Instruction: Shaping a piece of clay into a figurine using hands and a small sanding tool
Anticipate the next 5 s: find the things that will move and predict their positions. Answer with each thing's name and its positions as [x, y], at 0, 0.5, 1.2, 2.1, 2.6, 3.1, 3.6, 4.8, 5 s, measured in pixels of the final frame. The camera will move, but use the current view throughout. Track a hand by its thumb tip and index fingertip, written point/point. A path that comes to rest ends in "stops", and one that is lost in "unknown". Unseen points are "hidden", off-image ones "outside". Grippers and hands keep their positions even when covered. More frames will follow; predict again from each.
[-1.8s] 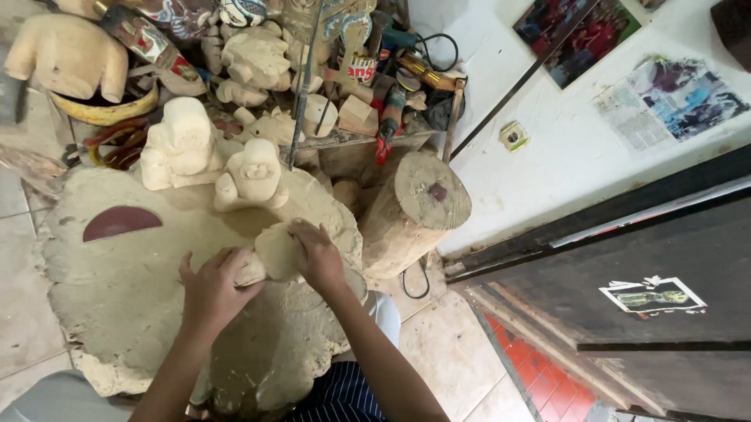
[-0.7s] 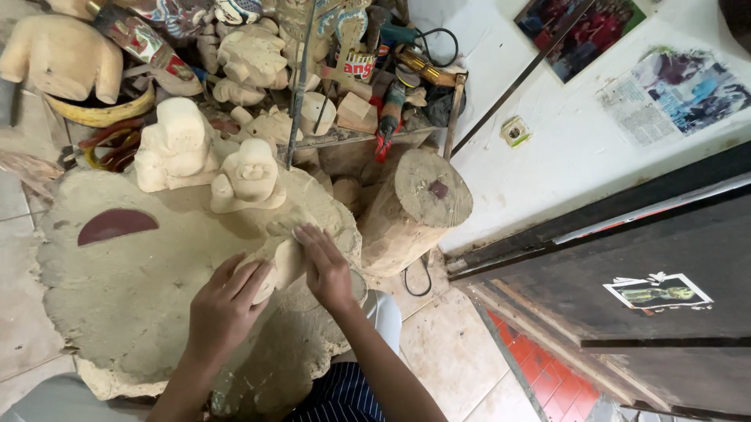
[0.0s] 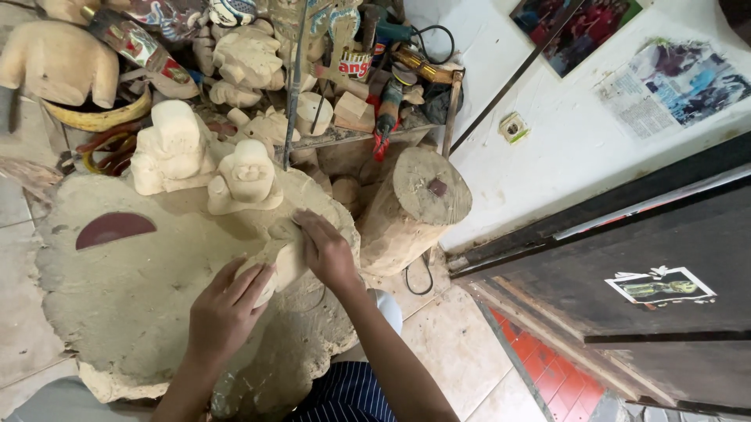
pale rounded figurine: [277, 257] [267, 256] [262, 254] [264, 244] [253, 247] [254, 247] [258, 243] [254, 241] [251, 244]
small maroon sandpaper with pale backing: [300, 220] [284, 233] [287, 233] [298, 225] [294, 244] [287, 241] [246, 257] [230, 246] [256, 214]
left hand: [260, 289]/[269, 266] [260, 287]/[247, 253] [253, 283]/[239, 257] [261, 277]/[242, 249] [250, 280]/[223, 257] [274, 283]/[218, 232] [261, 273]/[223, 236] [276, 281]/[187, 226] [277, 282]/[191, 224]
right hand: [302, 232]/[296, 215] [289, 245]/[279, 228] [297, 240]/[284, 226] [306, 240]/[299, 221] [308, 260]/[297, 243] [299, 254]/[287, 240] [253, 263]/[236, 257] [246, 269]/[227, 246] [271, 227]/[251, 211]

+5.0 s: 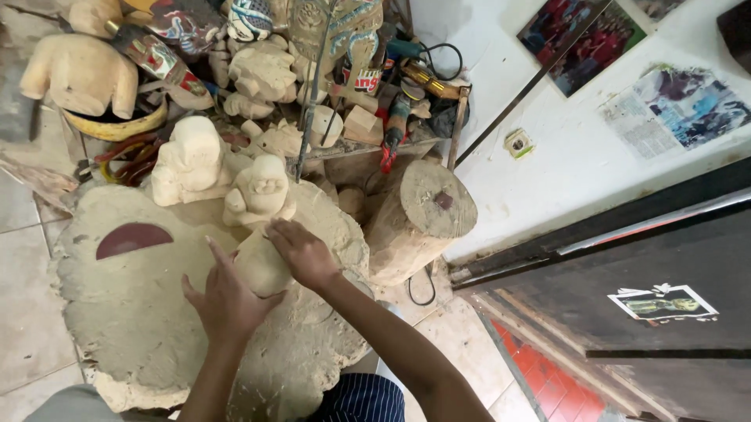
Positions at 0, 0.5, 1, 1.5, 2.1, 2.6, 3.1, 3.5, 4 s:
small maroon sandpaper with pale backing: [271, 230] [265, 249] [253, 273] [269, 242] [256, 247] [245, 265] [263, 254] [281, 243] [281, 263]
right hand: [285, 243]/[267, 227] [277, 264]/[263, 249] [259, 288]/[250, 272] [281, 264]/[264, 243] [255, 266]/[249, 257] [256, 284]/[243, 268] [271, 269]/[258, 255] [277, 263]/[269, 255] [289, 273]/[277, 270]

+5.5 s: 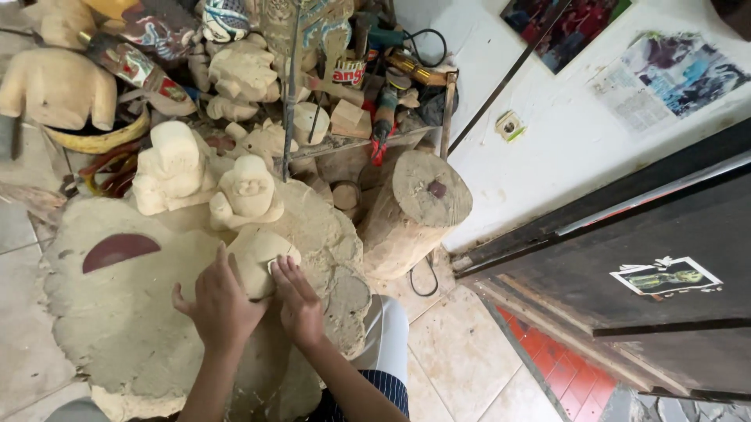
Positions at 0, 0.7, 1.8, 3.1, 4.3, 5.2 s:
small maroon sandpaper with pale backing: [276, 266] [282, 251] [282, 247] [286, 235] [283, 236] [282, 247]
right hand: [283, 282]/[272, 263] [294, 271]/[284, 245] [284, 262]/[281, 243] [290, 250]/[285, 231] [285, 254]/[281, 237] [282, 264]/[279, 245]

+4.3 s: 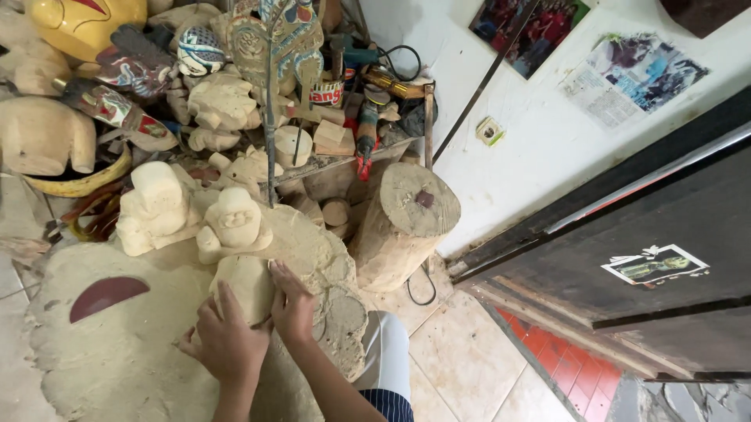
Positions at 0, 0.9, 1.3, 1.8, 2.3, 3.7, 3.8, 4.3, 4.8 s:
pale rounded figurine: [246, 287] [245, 287] [244, 287] [241, 287] [245, 287] [258, 291] [260, 290] [263, 285] [263, 291]
small maroon sandpaper with pale backing: [273, 266] [273, 277] [274, 263] [270, 262] [268, 269] [264, 268] [260, 277] [243, 294] [249, 277]
left hand: [266, 311]/[220, 285] [259, 311]/[219, 285] [271, 309]/[219, 285] [270, 308]/[216, 284] [264, 306]/[218, 284] [282, 320]/[215, 276] [277, 322]/[213, 276] [272, 324]/[209, 276] [279, 323]/[204, 275]
right hand: [276, 284]/[272, 267] [275, 294]/[270, 275] [279, 274]/[271, 258] [278, 275]/[268, 259] [278, 284]/[265, 269] [274, 276]/[254, 273] [264, 284]/[251, 280] [251, 302]/[239, 294] [252, 291]/[243, 281]

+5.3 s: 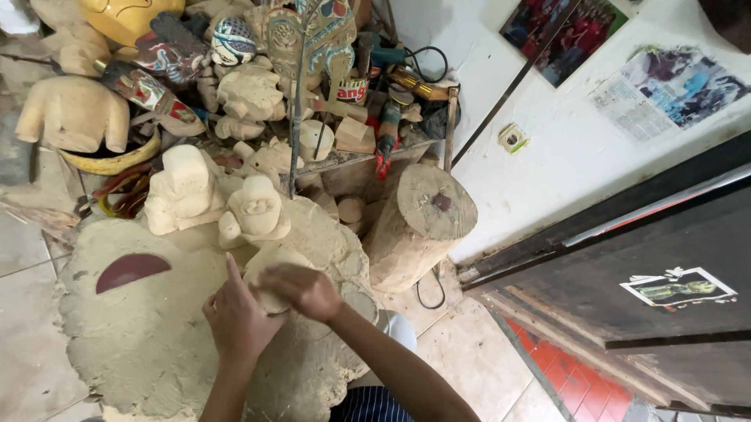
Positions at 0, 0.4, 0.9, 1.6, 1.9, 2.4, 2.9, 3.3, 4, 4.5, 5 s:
small maroon sandpaper with pale backing: [263, 281] [278, 261] [259, 292] [288, 255] [259, 292] [266, 254] hidden hidden hidden hidden hidden
left hand: [295, 315]/[227, 258] [295, 313]/[225, 257] [277, 309]/[228, 258] [294, 308]/[227, 259] [284, 311]/[229, 262] [293, 308]/[226, 261] [281, 301]/[228, 259] [292, 304]/[231, 262] [292, 305]/[233, 260] [288, 307]/[235, 261] [271, 307]/[232, 260]
right hand: [269, 294]/[262, 281] [278, 275]/[271, 267] [262, 300]/[262, 287] [302, 266]/[288, 256] [271, 296]/[262, 289] [270, 266]/[258, 259] [251, 297]/[246, 294] [247, 284]/[243, 282] [256, 279]/[253, 275] [256, 289]/[251, 286] [256, 296]/[250, 299]

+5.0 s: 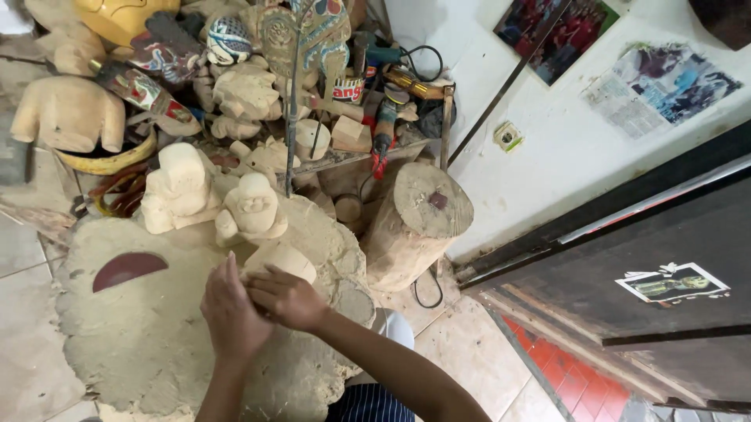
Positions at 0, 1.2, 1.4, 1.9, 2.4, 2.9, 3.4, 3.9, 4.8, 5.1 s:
small maroon sandpaper with pale backing: hidden [279, 263] [265, 303] [295, 276] [287, 287] [265, 290] [257, 286] [271, 250] [318, 250] [315, 256]
left hand: [267, 302]/[227, 255] [284, 306]/[247, 260] [265, 302]/[247, 261] [284, 308]/[244, 261] [279, 310]/[243, 260] [278, 302]/[228, 255] [281, 306]/[215, 256] [281, 302]/[218, 258] [280, 305]/[276, 265] [297, 300]/[288, 253]
right hand: [252, 291]/[246, 294] [303, 279]/[280, 271] [278, 305]/[261, 300] [296, 288]/[289, 282] [299, 296]/[287, 284] [291, 288]/[274, 284] [269, 280]/[262, 277] [276, 246]/[272, 245] [325, 244]/[322, 239] [322, 250]/[319, 246]

